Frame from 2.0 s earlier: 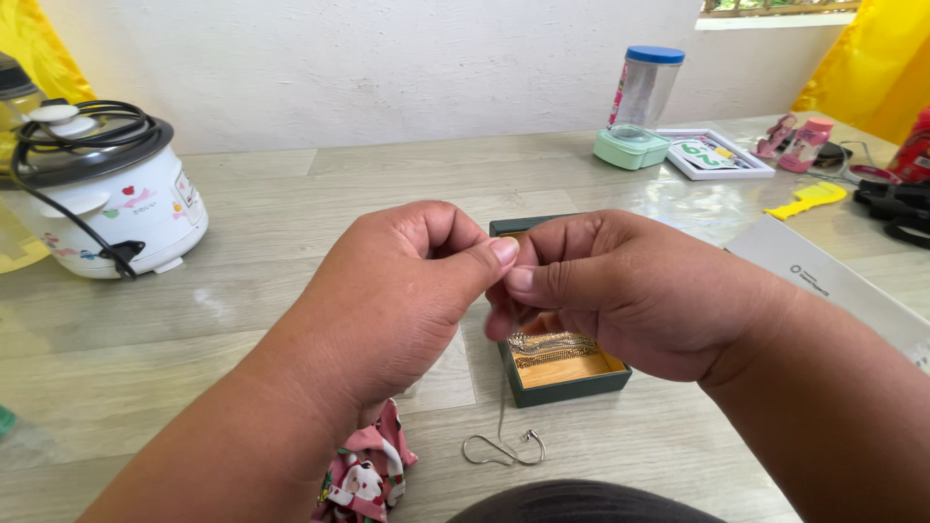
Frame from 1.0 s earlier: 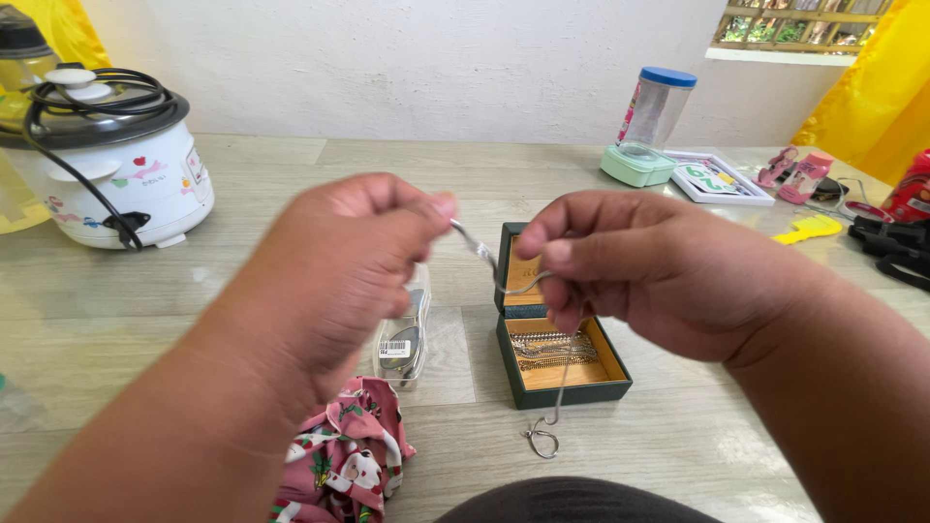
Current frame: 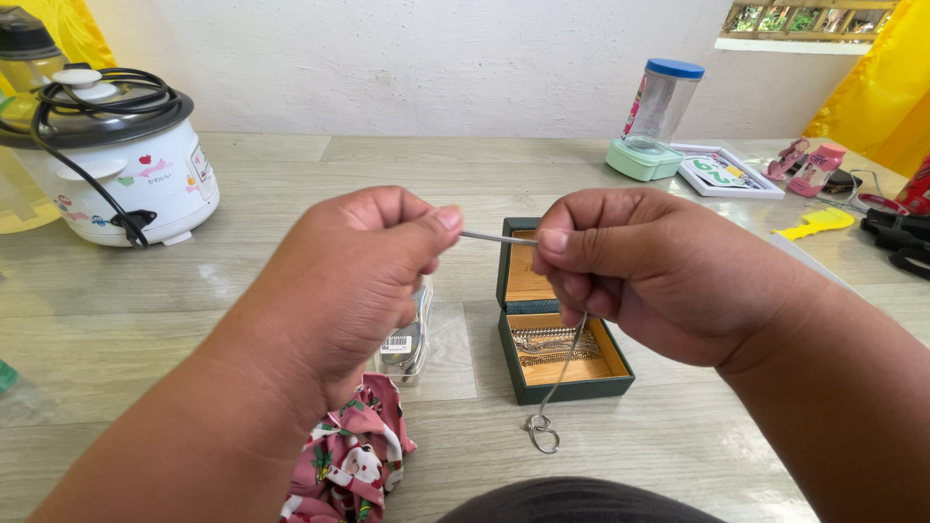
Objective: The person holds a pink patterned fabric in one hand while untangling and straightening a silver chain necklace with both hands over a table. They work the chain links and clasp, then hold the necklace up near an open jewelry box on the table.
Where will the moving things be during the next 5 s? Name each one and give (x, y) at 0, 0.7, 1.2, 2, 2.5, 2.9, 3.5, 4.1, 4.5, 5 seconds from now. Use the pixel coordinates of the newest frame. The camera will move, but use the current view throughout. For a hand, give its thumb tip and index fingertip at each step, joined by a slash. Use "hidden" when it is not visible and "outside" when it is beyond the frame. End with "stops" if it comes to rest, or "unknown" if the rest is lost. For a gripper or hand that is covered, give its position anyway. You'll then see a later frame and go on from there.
silver chain necklace: (578, 331) (562, 215) (520, 261) (500, 221) (517, 277) (516, 261) (492, 292) (489, 265) (466, 249) (522, 289)
left hand: (461, 216)/(452, 245) (383, 236)/(376, 253) (533, 290)/(514, 315) (375, 243)/(363, 260) (532, 291)/(527, 306) (493, 265)/(492, 300) (465, 304)/(449, 323) (456, 257)/(455, 295) (409, 248)/(409, 283) (500, 303)/(496, 329)
right hand: (554, 236)/(548, 258) (602, 209)/(598, 224) (541, 240)/(536, 262) (596, 197)/(596, 221) (535, 260)/(530, 283) (548, 253)/(544, 274) (553, 234)/(558, 261) (558, 251)/(556, 277) (606, 216)/(604, 239) (663, 155)/(643, 174)

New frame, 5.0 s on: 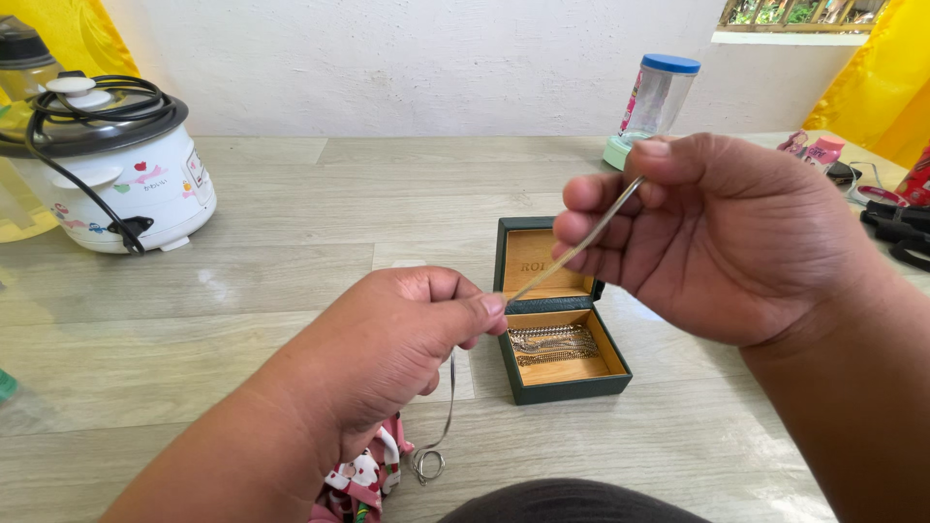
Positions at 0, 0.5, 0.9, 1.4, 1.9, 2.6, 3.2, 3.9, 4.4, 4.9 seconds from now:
silver chain necklace: (520, 292) (582, 381) (577, 378) (565, 376) (555, 380) (539, 377) (535, 403) (535, 412) (540, 395) (536, 399)
left hand: (499, 306)/(496, 332) (518, 255)/(515, 302) (518, 262)/(508, 307) (476, 274)/(474, 296) (442, 278)/(444, 297) (436, 270)/(438, 302) (435, 266)/(422, 300) (435, 263)/(418, 295) (443, 247)/(440, 283) (449, 258)/(445, 264)
right hand: (661, 154)/(641, 174) (539, 262)/(552, 275) (518, 302)/(534, 308) (487, 299)/(500, 306) (473, 282)/(471, 284) (462, 257)/(460, 268) (446, 267)/(452, 276) (467, 268)/(462, 282) (468, 262)/(464, 262) (490, 252)/(476, 292)

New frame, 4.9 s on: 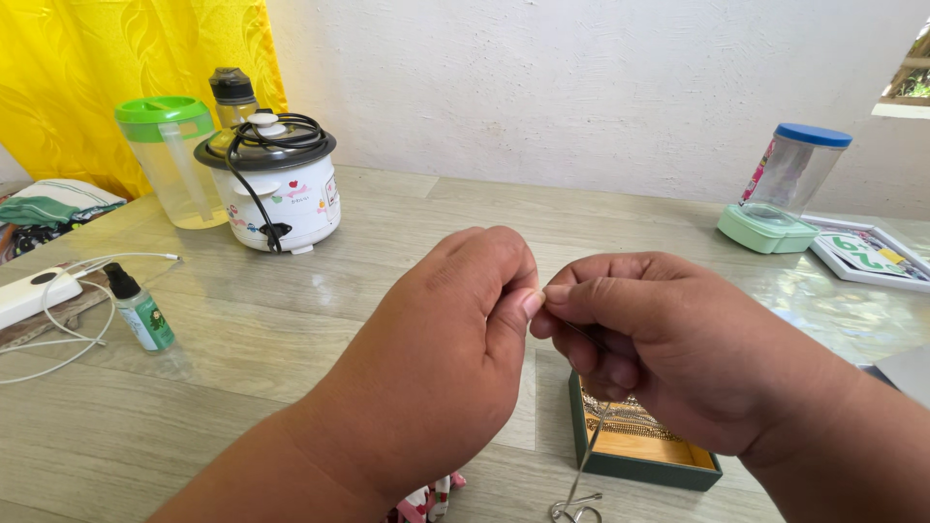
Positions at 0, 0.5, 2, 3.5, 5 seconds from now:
silver chain necklace: (591, 443) (590, 441) (590, 436) (579, 417) (636, 448)
left hand: (529, 292)/(524, 297) (533, 300)/(526, 298) (527, 289)/(525, 297) (535, 308)/(539, 294) (594, 308)/(584, 329)
right hand: (569, 296)/(549, 331) (566, 291)/(554, 322) (558, 294)/(549, 324) (569, 292)/(562, 311) (627, 315)/(624, 316)

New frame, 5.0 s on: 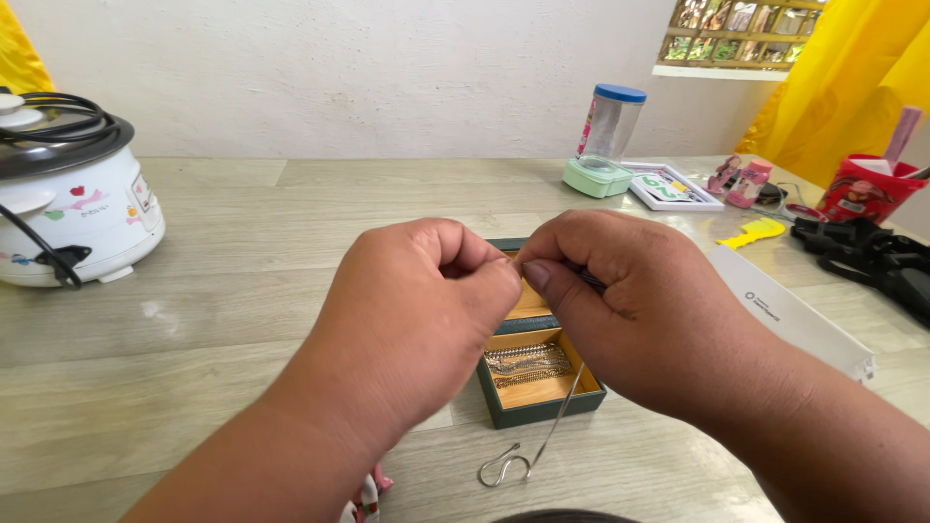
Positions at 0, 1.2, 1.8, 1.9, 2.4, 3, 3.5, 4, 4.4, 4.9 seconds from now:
silver cross pendant: hidden hidden hidden hidden (453, 298) (452, 304) (469, 303) (486, 289) (492, 293) (494, 291)
left hand: (506, 276)/(499, 299) (498, 248)/(474, 271) (483, 254)/(488, 255) (461, 292)/(483, 259) (449, 302)/(461, 267) (451, 325)/(457, 267) (466, 317)/(480, 282) (487, 301)/(496, 271) (493, 287)/(501, 276) (489, 281)/(494, 276)
right hand: (537, 276)/(532, 278) (525, 256)/(523, 253) (538, 255)/(538, 255) (539, 254)/(538, 257) (532, 259)/(527, 268) (523, 275)/(518, 279) (512, 292)/(505, 293) (521, 290)/(512, 290) (523, 292)/(523, 292) (520, 289)/(520, 294)

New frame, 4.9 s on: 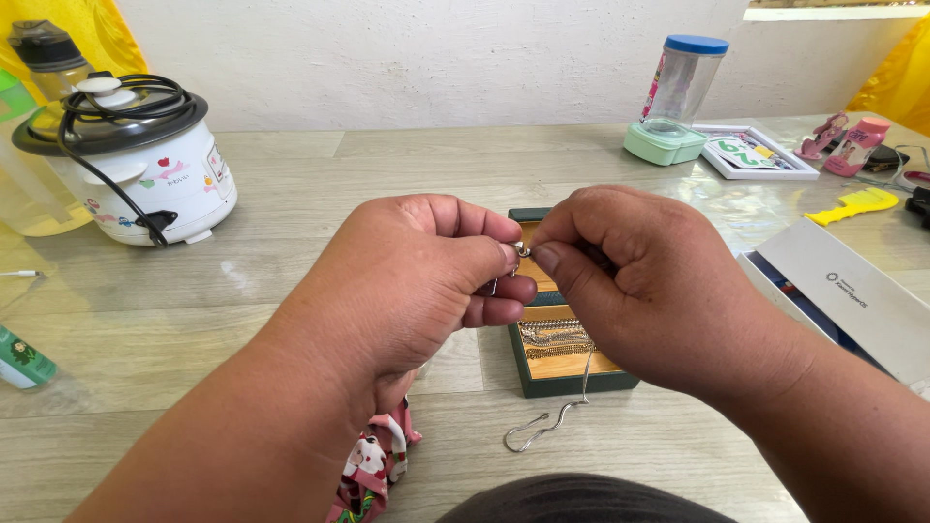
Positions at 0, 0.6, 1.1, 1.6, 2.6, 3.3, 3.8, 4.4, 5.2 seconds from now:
silver cross pendant: (514, 259) (516, 255) (501, 245) (513, 241) (502, 223) (520, 232) (523, 241) (518, 229) (523, 242)
left hand: (509, 248)/(516, 244) (515, 249)/(516, 242) (502, 252)/(502, 235) (490, 241)/(500, 232) (490, 211)/(500, 203) (508, 216)/(516, 212) (508, 230)/(511, 214) (497, 231)/(516, 200) (515, 238)/(511, 216)
right hand: (541, 258)/(542, 263) (545, 246)/(543, 252) (546, 243)/(541, 249) (546, 239)/(537, 251) (550, 235)/(539, 250) (538, 243)/(534, 255) (540, 255)/(535, 278) (555, 232)/(548, 254) (544, 241)/(541, 268)

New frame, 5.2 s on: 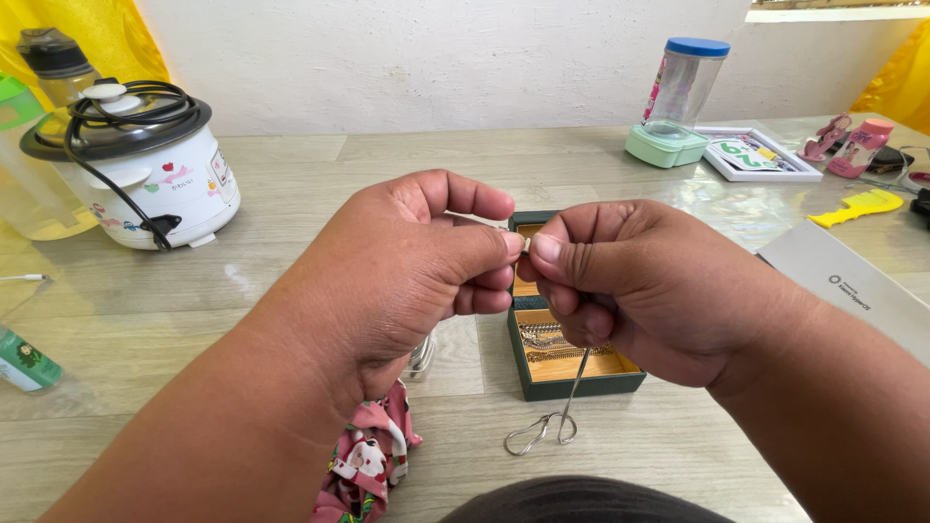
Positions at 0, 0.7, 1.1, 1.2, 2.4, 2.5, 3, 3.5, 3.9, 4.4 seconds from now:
silver chain necklace: (580, 372) (574, 365) (565, 362) (564, 362) (578, 230) (582, 225) (535, 226) (570, 310) (562, 309) (565, 282)
silver cross pendant: (525, 244) (510, 235) (495, 212) (499, 213) (589, 195) (596, 188) (537, 185) (507, 184) (487, 195) (466, 180)
left hand: (516, 241)/(513, 219) (503, 225)/(490, 212) (502, 227)/(488, 209) (506, 229)/(492, 211) (342, 254)/(312, 244) (326, 273)/(296, 265) (412, 310)/(399, 313) (521, 198)/(518, 229) (512, 188)/(514, 216) (495, 174)/(490, 202)
right hand: (545, 244)/(542, 271) (545, 235)/(536, 251) (526, 235)/(518, 217) (524, 232)/(517, 212) (598, 211)/(615, 218) (606, 201)/(620, 207) (554, 198)/(560, 202) (530, 194)/(525, 205) (538, 186)/(538, 190) (552, 196)/(556, 195)

